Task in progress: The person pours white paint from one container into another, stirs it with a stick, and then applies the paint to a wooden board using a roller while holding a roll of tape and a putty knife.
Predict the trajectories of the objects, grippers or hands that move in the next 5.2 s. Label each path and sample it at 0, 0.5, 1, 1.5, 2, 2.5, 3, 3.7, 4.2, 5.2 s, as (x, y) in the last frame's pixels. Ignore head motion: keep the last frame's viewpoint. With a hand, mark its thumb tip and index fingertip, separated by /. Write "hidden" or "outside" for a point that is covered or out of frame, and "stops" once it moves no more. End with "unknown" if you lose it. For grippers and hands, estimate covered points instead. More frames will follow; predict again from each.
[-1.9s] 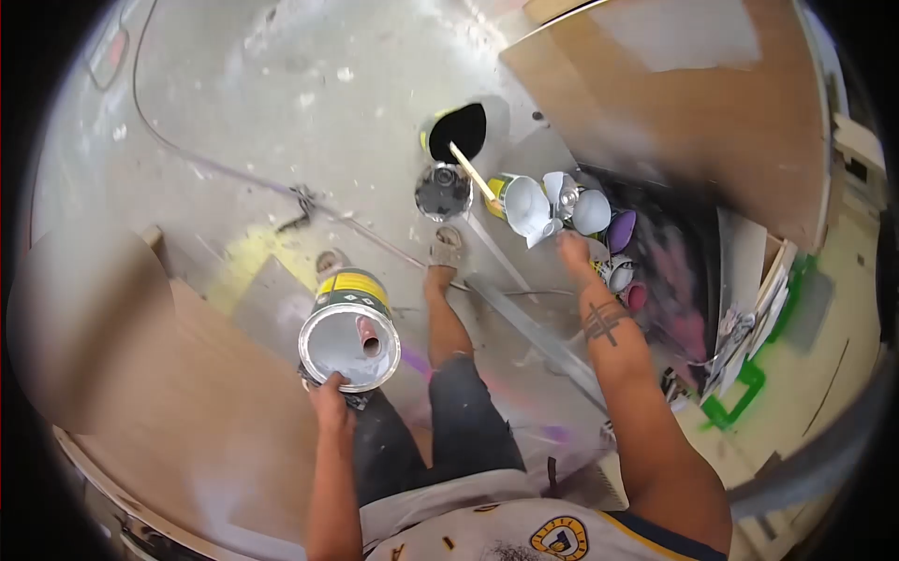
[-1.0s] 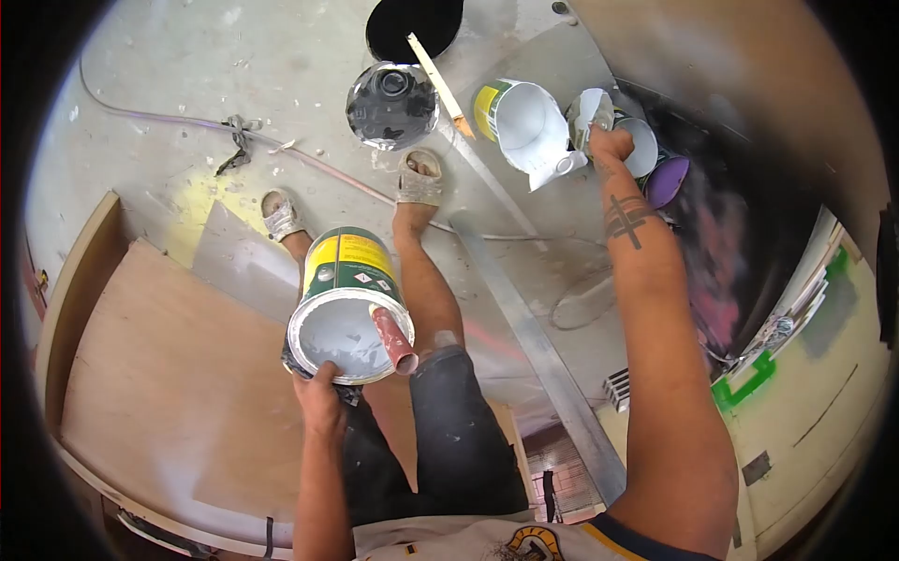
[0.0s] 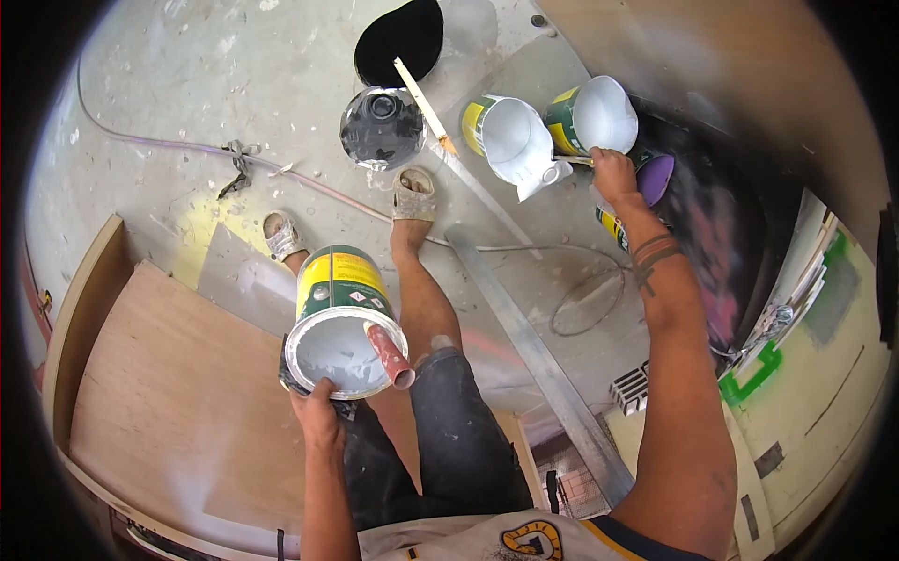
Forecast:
green and yellow paint can with round rim: (344, 328) (332, 328) (290, 322) (242, 301) (211, 275) (197, 291) (244, 274) (271, 273) (230, 287) (236, 316)
cut-open can of white paint with spout: (594, 118) (603, 95) (262, 285) (132, 519) (130, 510) (141, 510) (164, 521) (195, 528) (212, 504) (714, 167)
small paint roller with red handle: (386, 353) (372, 347) (315, 309) (251, 259) (231, 251) (209, 298) (281, 282) (315, 269) (235, 257) (190, 309)
roll of masking tape: hidden hidden hidden (237, 371) (220, 339) (209, 341) (244, 331) (263, 332) (231, 345) hidden
flat dark putty knife: (339, 408) (329, 407) (303, 391) (251, 356) hidden hidden hidden hidden (243, 336) (263, 378)
left hand: (329, 384)/(314, 357) (320, 384)/(304, 357) (289, 372)/(276, 348) (246, 348)/(249, 336) (223, 318)/(218, 311) (209, 333)/(206, 311) (251, 327)/(252, 305) (273, 327)/(273, 304) (239, 332)/(242, 316) (239, 361)/(242, 348)
right hand: (600, 166)/(597, 158) (630, 152)/(625, 148) (583, 257)/(580, 252) (343, 516)/(328, 517) (290, 540)/(275, 527) (291, 558)/(279, 542) outside/(307, 557) outside/(335, 557) (371, 544)/(361, 538) (740, 247)/(734, 232)

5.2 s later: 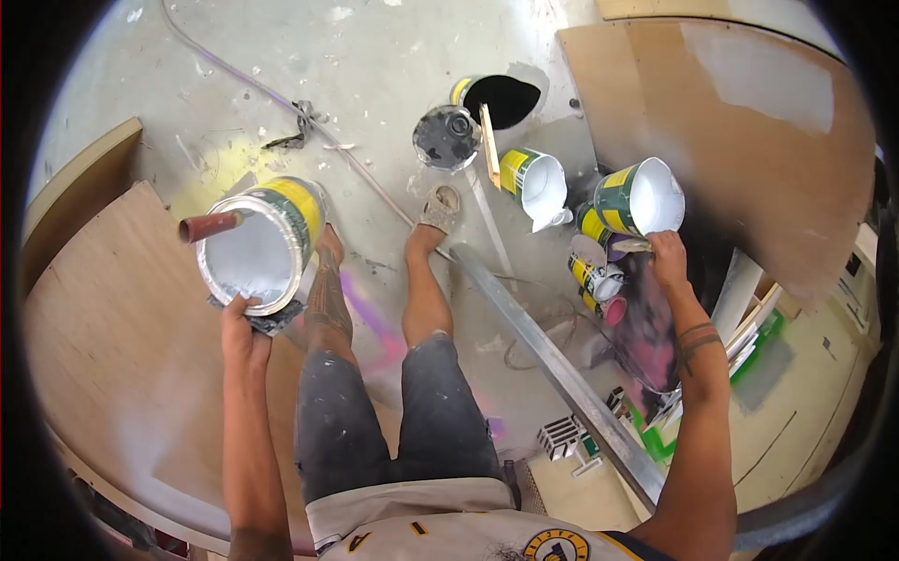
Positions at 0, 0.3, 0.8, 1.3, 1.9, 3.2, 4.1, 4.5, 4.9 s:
green and yellow paint can with round rim: (261, 247) (294, 264) (312, 258) (265, 239) hidden hidden hidden hidden hidden
cut-open can of white paint with spout: (641, 199) (612, 190) (587, 188) (576, 183) (576, 183) hidden hidden hidden hidden
small paint roller with red handle: (214, 224) (222, 256) (281, 245) (282, 188) hidden hidden hidden hidden hidden
flat dark putty knife: (267, 318) (304, 338) (313, 328) (231, 302) hidden hidden hidden hidden hidden
left hand: (247, 294)/(253, 283) (282, 319)/(281, 300) (296, 297)/(302, 291) (247, 288)/(248, 272) unknown
right hand: (656, 253)/(651, 241) (630, 236)/(625, 222) (588, 228)/(585, 214) (545, 222)/(564, 230) unknown

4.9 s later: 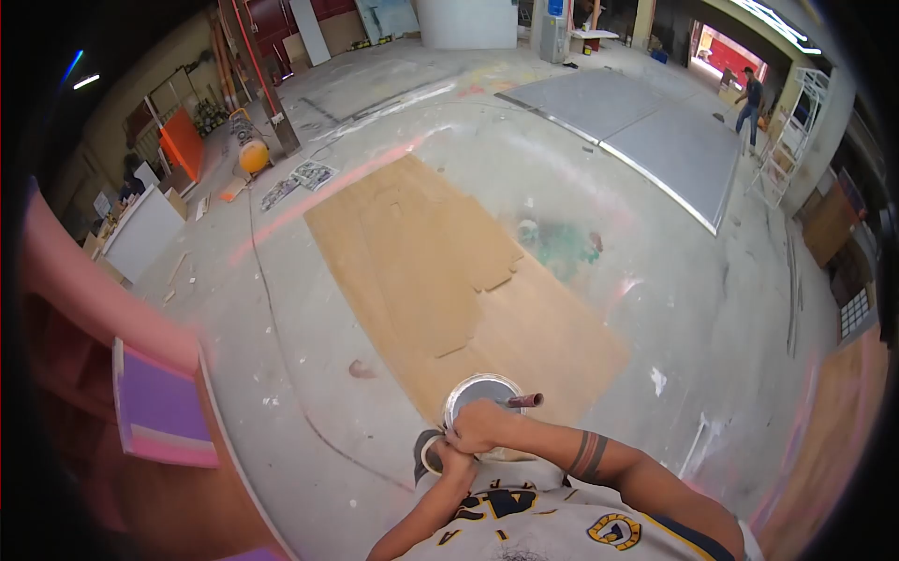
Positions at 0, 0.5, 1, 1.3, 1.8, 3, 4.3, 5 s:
green and yellow paint can with round rim: (485, 405) (477, 243) (480, 165) (469, 126) (468, 96) (471, 53) (521, 40) (557, 39)
small paint roller with red handle: (521, 401) (495, 215) (482, 152) (479, 109) (469, 82) (473, 44) (521, 33) (557, 35)
roll of masking tape: (434, 454) (435, 269) (448, 174) (445, 136) (446, 103) (456, 55) (509, 38) (547, 38)
left hand: (462, 426)/(460, 427) (463, 255)/(451, 261) (469, 168)/(465, 172) (463, 130)/(461, 134) (460, 98)/(456, 102) (466, 53)/(462, 56) (516, 38)/(515, 40) (553, 38)/(551, 40)
right hand: (451, 434)/(471, 433) (495, 216)/(502, 211) (483, 156)/(484, 159) (484, 111)/(484, 113) (471, 82)/(472, 84) (474, 44)/(474, 46) (520, 33)/(520, 34) (557, 35)/(558, 36)

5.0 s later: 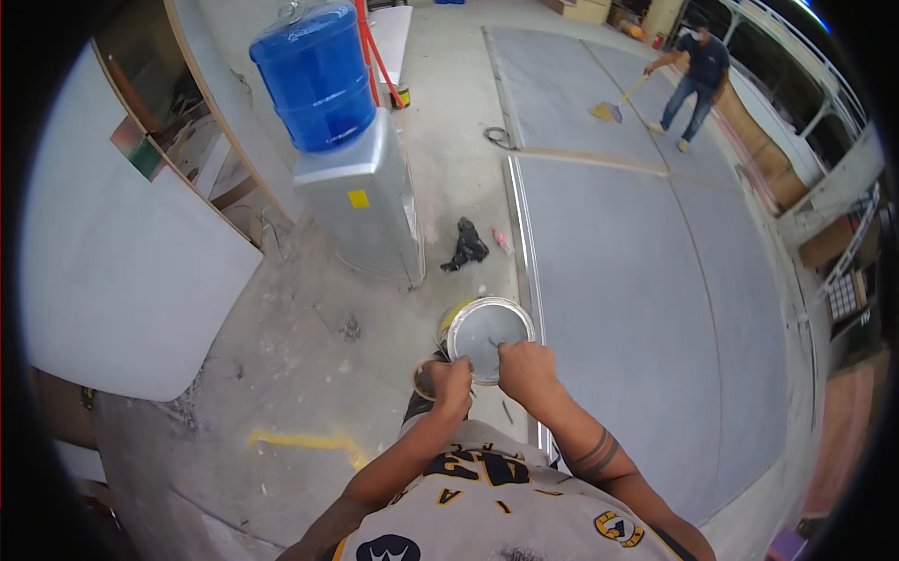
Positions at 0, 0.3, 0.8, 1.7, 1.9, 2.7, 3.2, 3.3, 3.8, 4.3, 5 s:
green and yellow paint can with round rim: (487, 338) (496, 221) (486, 105) (466, 22) (462, 13) outside outside outside outside outside outside
small paint roller with red handle: (499, 346) (505, 204) (497, 87) (471, 8) outside outside outside outside outside outside outside
roll of masking tape: (428, 380) (446, 251) (454, 121) (449, 33) (446, 22) (436, 3) outside outside outside outside outside
flat dark putty knife: hidden hidden hidden (450, 27) (447, 18) outside outside outside outside outside hidden
left hand: (467, 362)/(450, 361) (476, 237)/(475, 238) (475, 110)/(464, 119) (461, 26)/(458, 31) (456, 16)/(450, 21) outside/(440, 2) outside outside outside outside outside
right hand: (511, 365)/(506, 353) (515, 215)/(515, 216) (501, 90)/(499, 89) (474, 6)/(474, 8) outside outside outside outside outside outside outside

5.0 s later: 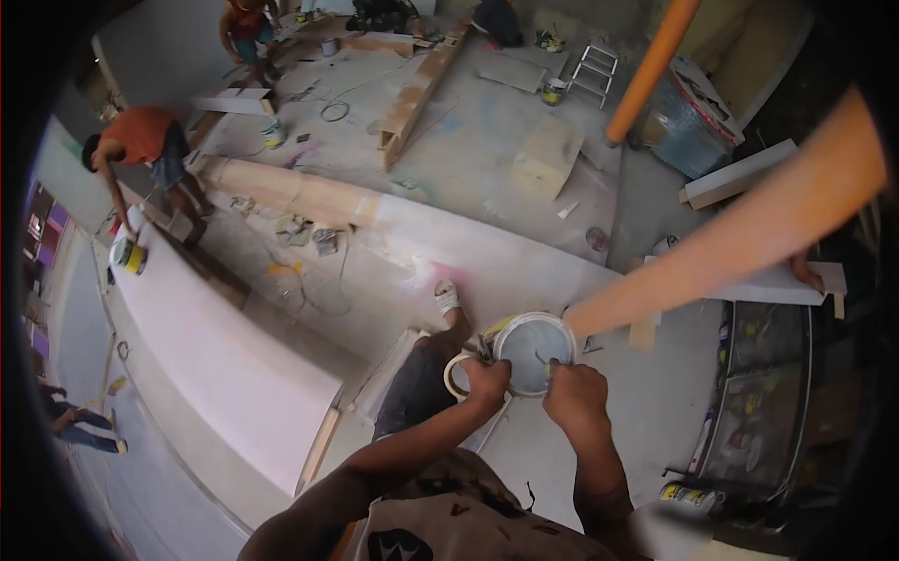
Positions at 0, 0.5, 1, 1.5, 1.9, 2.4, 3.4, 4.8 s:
green and yellow paint can with round rim: (531, 352) (506, 175) (465, 96) (457, 71) (452, 49) (435, 49) (444, 77) (450, 139)
small paint roller with red handle: (549, 366) (524, 155) (484, 59) (470, 47) (467, 19) (446, 19) (449, 45) (391, 109)
roll of masking tape: (462, 376) (451, 195) (428, 118) (431, 75) (433, 57) (424, 60) (458, 83) hidden
left hand: (503, 366)/(485, 359) (488, 182)/(472, 186) (455, 99)/(442, 110) (447, 67)/(441, 72) (446, 50)/(445, 53) (432, 51)/(431, 58) (452, 77)/(453, 81) (460, 134)/(460, 139)
right hand: (559, 388)/(558, 378) (531, 162)/(530, 165) (495, 62)/(494, 64) (478, 48)/(478, 50) (483, 18)/(477, 17) (470, 14)/(464, 14) (463, 32)/(461, 37) (398, 95)/(393, 100)

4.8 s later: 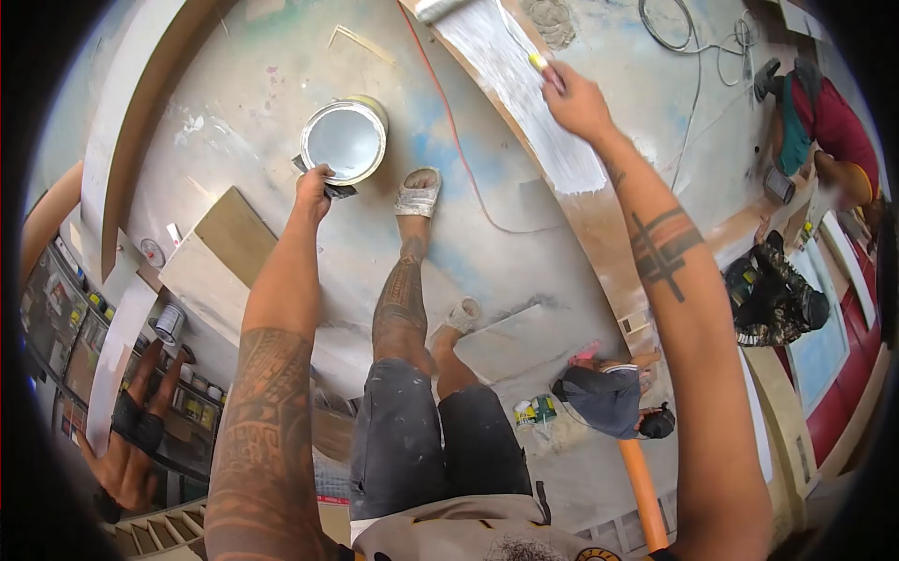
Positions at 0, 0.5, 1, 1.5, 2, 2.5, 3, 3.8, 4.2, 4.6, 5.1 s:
small paint roller with red handle: (511, 35) (589, 165) (635, 294) (611, 247) (644, 310) (628, 263) (650, 302) (644, 306) (642, 318) (637, 289) (657, 323)
roll of masking tape: hidden hidden (377, 360) (432, 395) (472, 405) (493, 402) (480, 406) (490, 409) (477, 404) (512, 397) (475, 403)
flat dark putty knife: (329, 184) (328, 218) (394, 359) (447, 385) (488, 395) (506, 388) (491, 392) (500, 393) (487, 391) (524, 384) (487, 390)
left hand: (331, 169)/(332, 164) (333, 227)/(336, 205) (395, 370)/(391, 347) (450, 402)/(440, 387) (491, 404)/(483, 400) (512, 397)/(500, 393) (500, 397)/(485, 392) (508, 398)/(495, 389) (497, 397)/(484, 387) (529, 391)/(519, 380) (495, 395)/(481, 386)
right hand: (548, 88)/(550, 70) (611, 221)/(613, 203) (641, 330)/(643, 318) (614, 284)/(616, 271) (647, 336)/(648, 327) (633, 293)/(634, 280) (654, 330)/(656, 322) (648, 331)/(650, 322) (651, 340)/(655, 336) (642, 314)/(643, 306) (661, 345)/(661, 340)

